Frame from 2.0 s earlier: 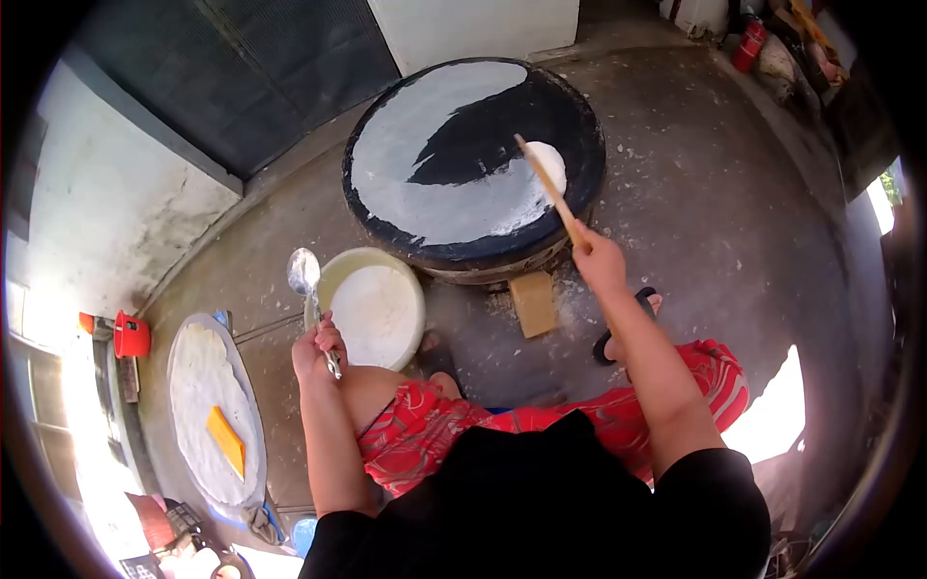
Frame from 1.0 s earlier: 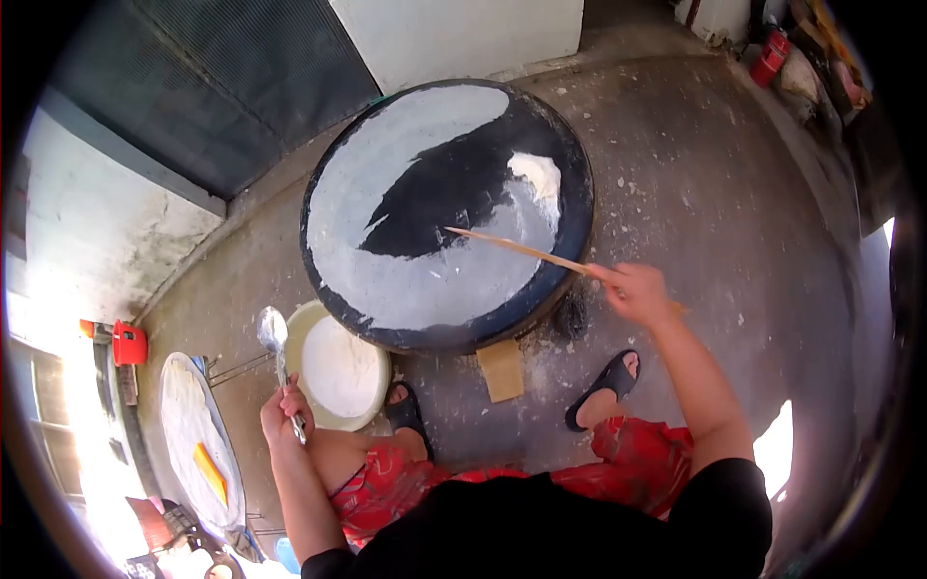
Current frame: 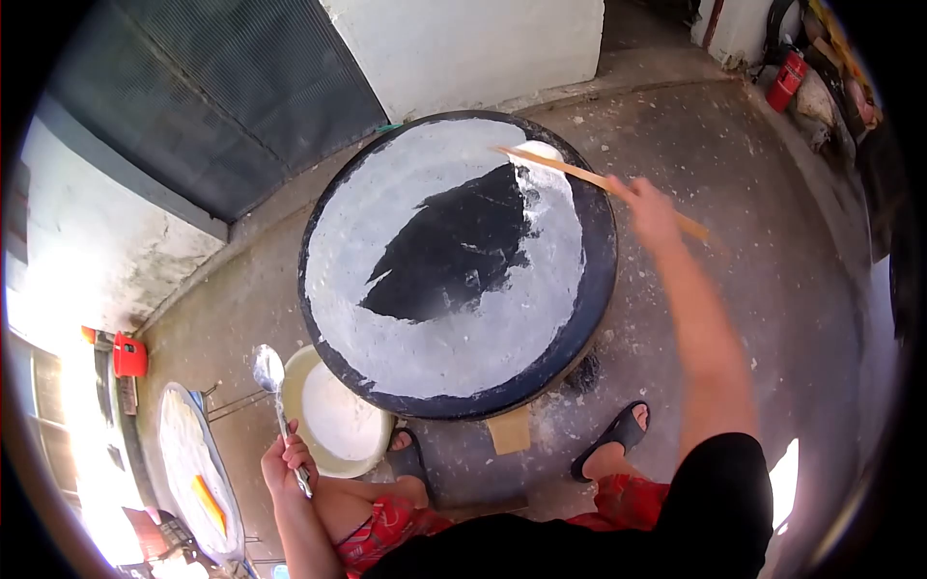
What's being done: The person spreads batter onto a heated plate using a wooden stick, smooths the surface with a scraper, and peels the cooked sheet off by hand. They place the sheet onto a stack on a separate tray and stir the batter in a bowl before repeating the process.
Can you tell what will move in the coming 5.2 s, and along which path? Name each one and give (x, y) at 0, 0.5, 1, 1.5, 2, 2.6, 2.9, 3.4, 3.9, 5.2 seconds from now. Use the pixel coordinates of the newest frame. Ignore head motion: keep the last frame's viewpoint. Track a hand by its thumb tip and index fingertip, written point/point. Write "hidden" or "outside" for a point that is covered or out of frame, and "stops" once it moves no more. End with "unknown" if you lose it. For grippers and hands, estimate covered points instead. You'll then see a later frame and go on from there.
long wooden spreading stick: (597, 181) (597, 200) (512, 237) (498, 235) (457, 287) (465, 331) (392, 363) (477, 304) (497, 309) (548, 316)
metal ladle: (281, 415) (282, 423) (271, 440) (265, 448) (262, 451) (259, 455) (261, 457) (262, 457) (264, 452) (274, 452)
left hand: (280, 433)/(292, 422) (284, 439)/(295, 429) (279, 452)/(285, 442) (276, 457)/(282, 448) (272, 457)/(281, 448) (270, 460)/(279, 451) (272, 459)/(279, 452) (272, 460)/(278, 453) (273, 456)/(282, 448) (280, 455)/(289, 447)
right hand: (636, 203)/(611, 183) (623, 233)/(617, 215) (554, 270)/(540, 256) (522, 269)/(518, 254) (496, 314)/(486, 295) (504, 350)/(491, 331) (442, 403)/(425, 383) (517, 363)/(508, 333) (525, 373)/(527, 339) (588, 349)/(581, 332)

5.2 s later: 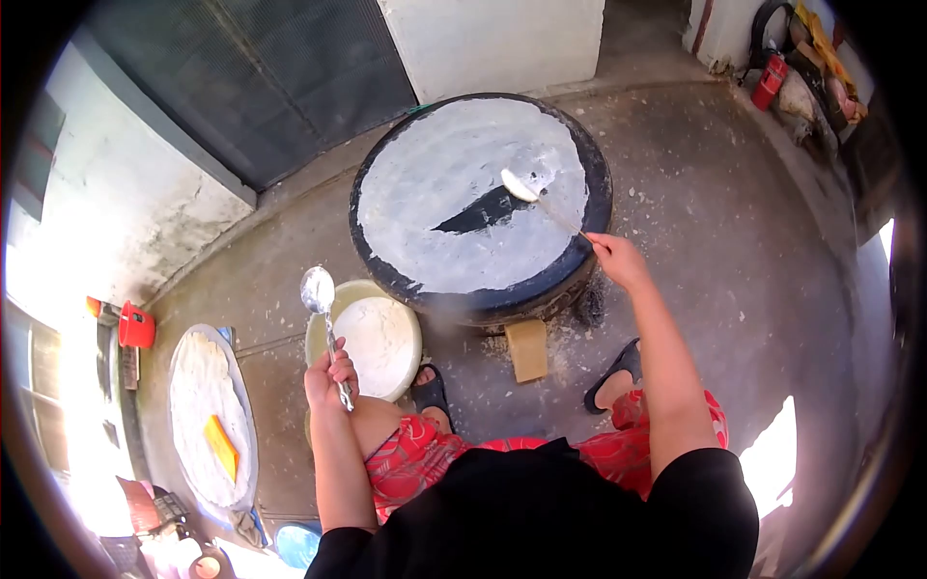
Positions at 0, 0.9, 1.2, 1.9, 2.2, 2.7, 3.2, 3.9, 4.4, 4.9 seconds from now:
long wooden spreading stick: (565, 221) (541, 266) (505, 270) (501, 277) (456, 298) (424, 342) (532, 311) (505, 316) (521, 315) (567, 279)
metal ladle: (330, 334) (318, 345) (335, 358) (390, 304) (403, 295) (289, 309) (333, 374) (349, 358) stops
left hand: (328, 350)/(340, 340) (315, 368)/(329, 356) (328, 384)/(347, 372) (392, 331)/(405, 328) (408, 315)/(420, 316) (280, 338)/(301, 322) (325, 384)/(337, 383) (228, 440)/(209, 441) (229, 451)/(223, 454) (229, 450)/(222, 455)
right hand: (597, 245)/(590, 234) (564, 286)/(558, 275) (537, 294)/(532, 283) (521, 316)/(520, 302) (470, 317)/(467, 300) (447, 356)/(444, 342) (538, 345)/(543, 321) (531, 353)/(526, 331) (521, 355)/(541, 304) (575, 307)/(579, 286)

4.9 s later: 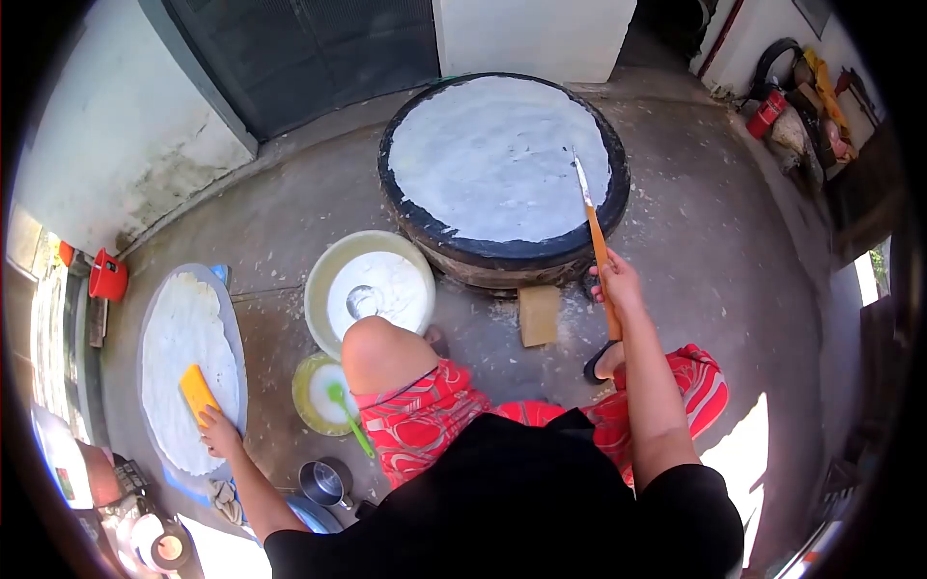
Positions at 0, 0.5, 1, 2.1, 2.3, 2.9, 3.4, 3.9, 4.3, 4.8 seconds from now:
long wooden spreading stick: (597, 239) (583, 219) (580, 221) (545, 223) (532, 197) (551, 194) (586, 208) (564, 174) (547, 158) (582, 195)
right hand: (604, 264)/(605, 248) (595, 250)/(593, 230) (591, 266)/(592, 248) (558, 244)/(550, 232) (540, 231)/(541, 219) (563, 227)/(563, 211) (589, 228)/(587, 215) (575, 194)/(568, 184) (552, 185)/(552, 176) (585, 211)/(577, 200)

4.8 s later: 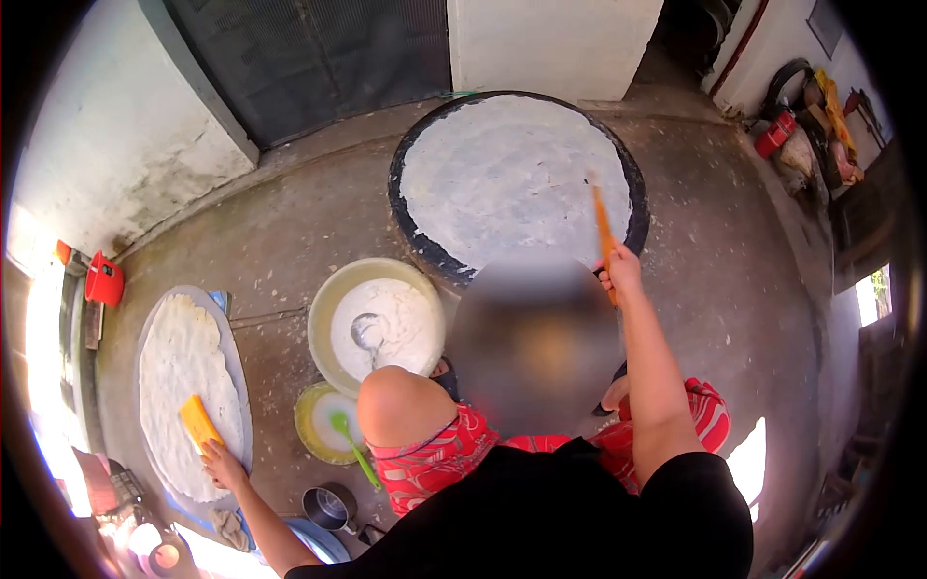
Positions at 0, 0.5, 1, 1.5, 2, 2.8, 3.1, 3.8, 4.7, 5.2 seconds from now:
long wooden spreading stick: (604, 234) (566, 203) (546, 171) (557, 185) (563, 214) (587, 214) (496, 283) (414, 313) (418, 321) (418, 321)
yellow scraper with metal blade: (200, 424) (200, 424) (200, 424) (200, 424) (200, 424) (200, 424) (200, 424) (199, 430) (324, 415) (638, 236)
right hand: (607, 252)/(599, 239) (581, 224)/(571, 214) (557, 199)/(556, 200) (567, 214)/(563, 202) (587, 234)/(577, 223) (608, 248)/(604, 237) (550, 314)/(535, 297) (482, 385)/(481, 364) (362, 409)/(333, 398) (644, 235)/(652, 226)

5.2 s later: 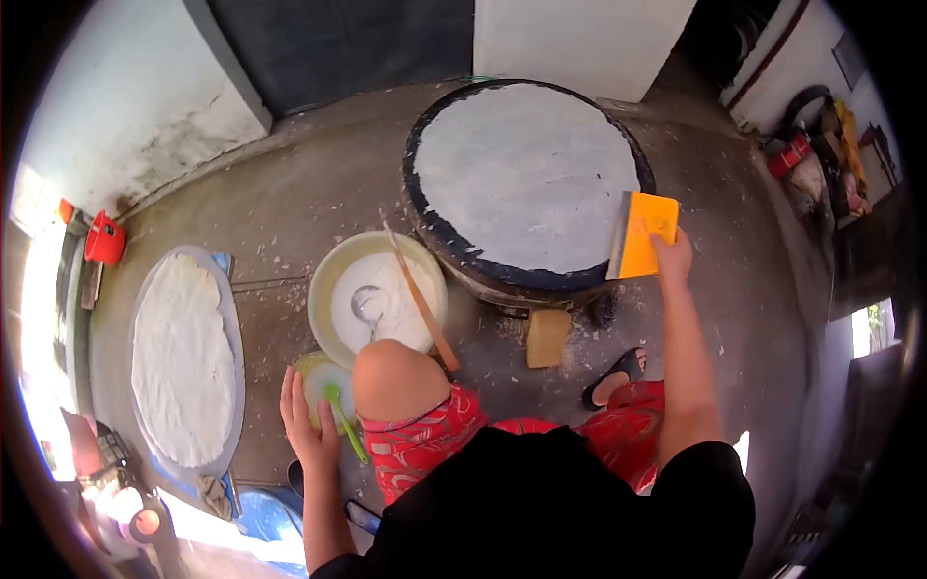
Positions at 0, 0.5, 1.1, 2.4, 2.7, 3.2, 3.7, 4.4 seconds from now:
yellow scraper with metal blade: (645, 234) (659, 180) (610, 103) (508, 199) (672, 208) (611, 290) (526, 292) (406, 233)
left hand: (322, 405)/(299, 377) (406, 359)/(376, 324) (424, 285)/(398, 263) (390, 361)/(371, 337) (381, 369)/(369, 345) stops
right hand: (651, 235)/(660, 227) (666, 180)/(683, 165) (620, 95)/(623, 80) (543, 212)/(542, 197) (678, 211)/(689, 207) (616, 302)/(630, 291) (560, 311)/(549, 296) (439, 253)/(434, 245)

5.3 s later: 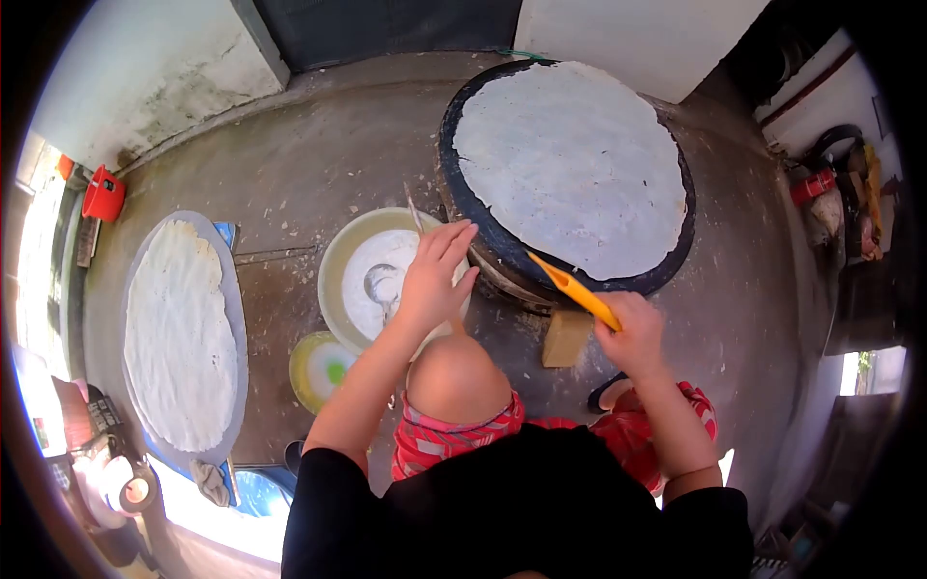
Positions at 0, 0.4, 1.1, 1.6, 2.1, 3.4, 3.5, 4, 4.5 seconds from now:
yellow scraper with metal blade: (575, 291) (587, 299) (579, 218) (635, 293) (655, 311) (726, 288) (720, 288) (642, 253) (613, 321)
thin round white pancake sheet: (571, 168) (572, 166) (613, 136) (586, 164) (576, 166) (568, 178) (569, 177) (559, 166) (548, 201)
left hand: (472, 271)/(476, 229) (536, 228)/(539, 225) (620, 123)/(625, 118) (532, 236)/(547, 220) (573, 271)/(590, 259) (554, 291)/(564, 276) (538, 282)/(536, 259) (503, 223)/(476, 190) (451, 213)/(435, 203)
right hand: (603, 317)/(603, 296) (605, 329)/(603, 307) (602, 247)/(601, 234) (655, 323)/(657, 302) (669, 336)/(672, 320) (734, 316)/(737, 303) (736, 323)/(737, 302) (656, 255)/(662, 248) (638, 322)/(636, 304)

